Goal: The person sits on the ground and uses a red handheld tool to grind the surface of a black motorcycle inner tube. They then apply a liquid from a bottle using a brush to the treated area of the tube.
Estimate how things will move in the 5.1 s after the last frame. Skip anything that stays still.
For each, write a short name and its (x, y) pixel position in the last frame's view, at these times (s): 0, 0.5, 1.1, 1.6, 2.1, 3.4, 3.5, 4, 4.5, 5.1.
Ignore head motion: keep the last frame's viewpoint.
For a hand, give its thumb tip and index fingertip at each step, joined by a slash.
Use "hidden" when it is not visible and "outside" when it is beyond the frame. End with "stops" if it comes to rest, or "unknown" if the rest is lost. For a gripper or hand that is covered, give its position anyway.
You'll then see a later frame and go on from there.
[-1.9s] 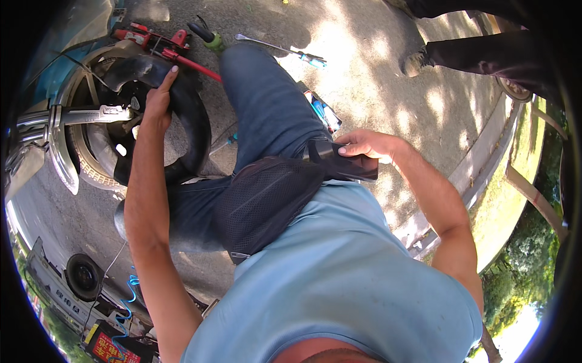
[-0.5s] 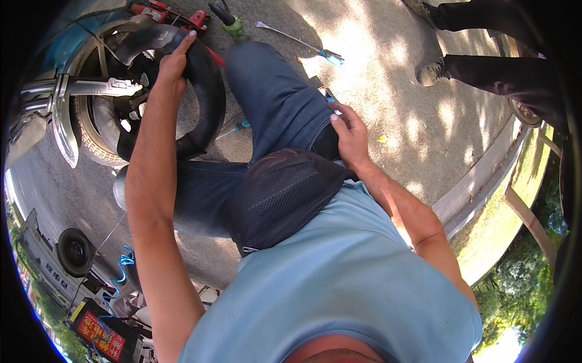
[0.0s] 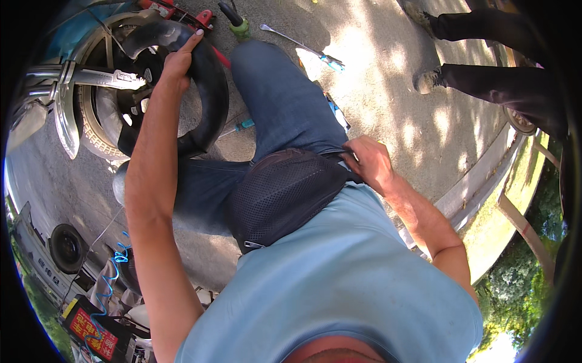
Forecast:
black rubber inner tube: (208, 74) (179, 99) (188, 101) (198, 75) (186, 55) (183, 59) (183, 60) (182, 62) (185, 61) (190, 62)
red handheld rotary grinder: hidden (259, 96) (271, 109) (284, 99) (183, 41) (207, 54) (205, 55) (203, 54) stops
left hand: (200, 33)/(203, 41) (167, 64)/(174, 72) (182, 67)/(178, 76) (191, 46)/(191, 53) (200, 56)/(195, 50) (202, 59)/(191, 52) (201, 61)/(191, 53) (200, 62)/(190, 54) (202, 63)/(191, 56) (205, 65)/(192, 59)
right hand: (345, 157)/(348, 147) (278, 73)/(284, 67) (270, 106)/(276, 115) (278, 88)/(285, 93) (191, 17)/(200, 14) (190, 64)/(197, 47) (188, 67)/(196, 49) (187, 66)/(196, 52) (187, 61)/(192, 52) (186, 64)/(194, 58)

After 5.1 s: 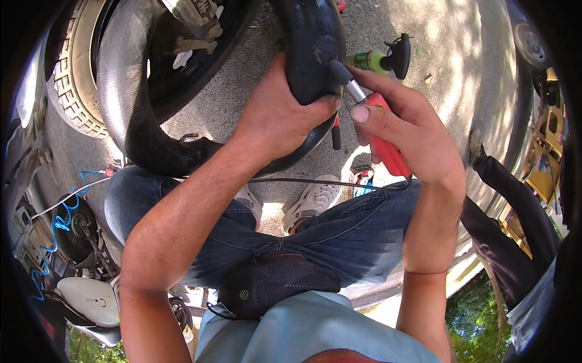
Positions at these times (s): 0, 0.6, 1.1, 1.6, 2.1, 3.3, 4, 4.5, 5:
black rubber inner tube: (311, 68) (311, 67) (309, 69) (311, 69) (298, 74) (302, 72) (303, 71) (305, 71) (309, 62)
red handheld rotary grinder: (378, 115) (378, 111) (374, 112) (385, 102) (371, 97) (369, 100) (371, 95) (373, 89) (360, 102)
left hand: (336, 101)/(311, 62) (338, 104)/(312, 63) (341, 108)/(318, 64) (339, 112)/(320, 74) (317, 114)/(308, 78) (321, 113)/(311, 74) (323, 114)/(313, 72) (324, 115)/(311, 70) (318, 108)/(304, 68)
right hand: (352, 110)/(339, 86) (353, 107)/(344, 81) (347, 120)/(348, 74) (380, 118)/(363, 60) (356, 101)/(349, 58) (359, 107)/(348, 59) (361, 104)/(349, 57) (359, 103)/(349, 55) (344, 112)/(350, 71)

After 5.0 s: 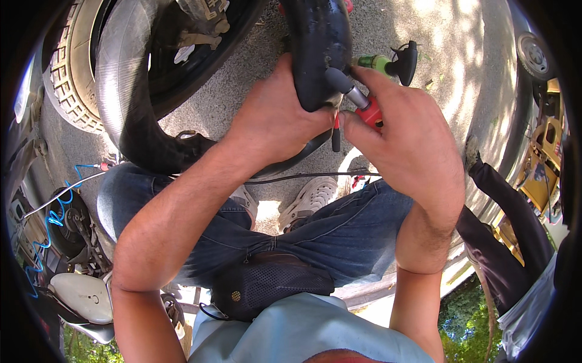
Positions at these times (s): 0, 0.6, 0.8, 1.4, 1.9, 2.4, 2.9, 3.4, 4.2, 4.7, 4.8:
black rubber inner tube: (316, 64) (320, 64) (317, 60) (320, 63) (329, 69) (317, 65) (320, 66) (323, 66) (321, 67) (318, 52) (322, 54)
red handheld rotary grinder: (367, 109) (373, 107) (363, 104) (370, 105) (391, 95) (364, 105) (368, 107) (382, 107) (378, 103) (366, 107) (363, 113)
left hand: (323, 111)/(311, 70) (329, 111)/(313, 70) (333, 109)/(312, 70) (334, 111)/(312, 69) (347, 113)/(324, 64) (344, 111)/(319, 63) (342, 113)/(319, 65) (346, 113)/(318, 60) (349, 113)/(316, 61) (346, 115)/(318, 60) (345, 116)/(318, 60)
right hand: (351, 118)/(359, 76) (352, 115)/(360, 73) (347, 109)/(353, 70) (350, 111)/(357, 72) (357, 75)/(370, 60) (348, 111)/(360, 47) (353, 110)/(360, 43) (358, 111)/(363, 43) (355, 107)/(361, 42) (351, 119)/(362, 40) (352, 125)/(362, 44)

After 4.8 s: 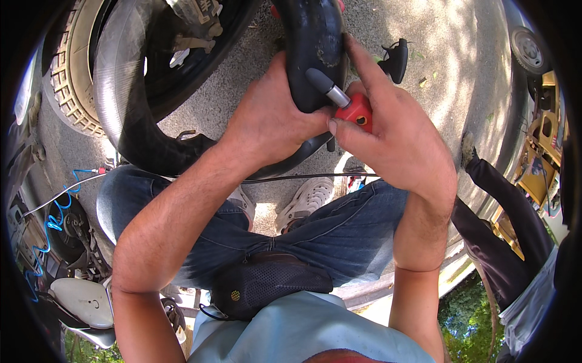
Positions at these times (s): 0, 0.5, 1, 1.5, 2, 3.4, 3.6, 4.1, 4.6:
black rubber inner tube: (313, 54) (312, 52) (308, 48) (314, 67) (311, 64) (312, 63) (319, 68) (332, 64) (332, 37)
red handheld rotary grinder: (354, 111) (354, 108) (350, 101) (378, 103) (376, 105) (387, 114) (383, 113) (376, 112) (389, 107)
left hand: (337, 115)/(309, 61) (339, 115)/(310, 59) (335, 114)/(310, 59) (350, 112)/(319, 55) (338, 105)/(319, 58) (336, 93)/(324, 56) (323, 24)/(331, 33) (315, 28)/(321, 51) (308, 10)/(340, 34)
right hand: (343, 122)/(351, 44) (339, 119)/(351, 42) (335, 112)/(351, 44) (356, 105)/(358, 44) (354, 111)/(355, 43) (368, 109)/(360, 45) (368, 99)/(366, 41) (370, 97)/(387, 45) (374, 97)/(409, 32)

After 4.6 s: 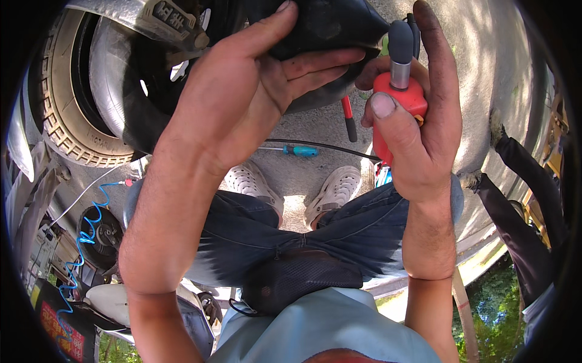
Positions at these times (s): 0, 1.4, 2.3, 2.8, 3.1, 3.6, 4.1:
black rubber inner tube: (323, 27) (322, 34) (328, 33) (332, 31) (336, 31) (339, 23) (337, 25)
red handheld rotary grinder: (398, 104) (375, 102) (373, 102) (368, 102) (372, 102) (382, 107) (373, 103)
left hand: (285, 3)/(333, 21) outside/(355, 16) outside/(353, 15) outside/(351, 12) (319, 4)/(353, 17) outside/(359, 17) outside/(352, 12)
right hand: (379, 95)/(411, 8) (359, 103)/outside (349, 94)/outside (348, 89)/outside (350, 85)/outside (353, 82)/outside (349, 82)/outside

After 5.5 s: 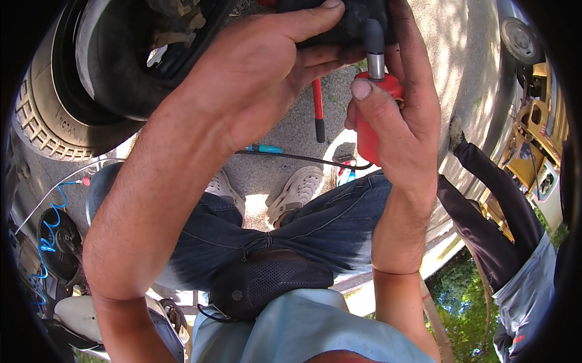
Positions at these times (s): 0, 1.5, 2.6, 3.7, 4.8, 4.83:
black rubber inner tube: (344, 29) (338, 32) (351, 24) (357, 21) (332, 29) (333, 30)
red handheld rotary grinder: (376, 102) (373, 101) (389, 114) (358, 101) stops
right hand: (359, 85)/(406, 3) (352, 81)/outside (411, 109)/(397, 8) (337, 101)/(393, 12) (338, 89)/(392, 5) (338, 88)/(392, 5)

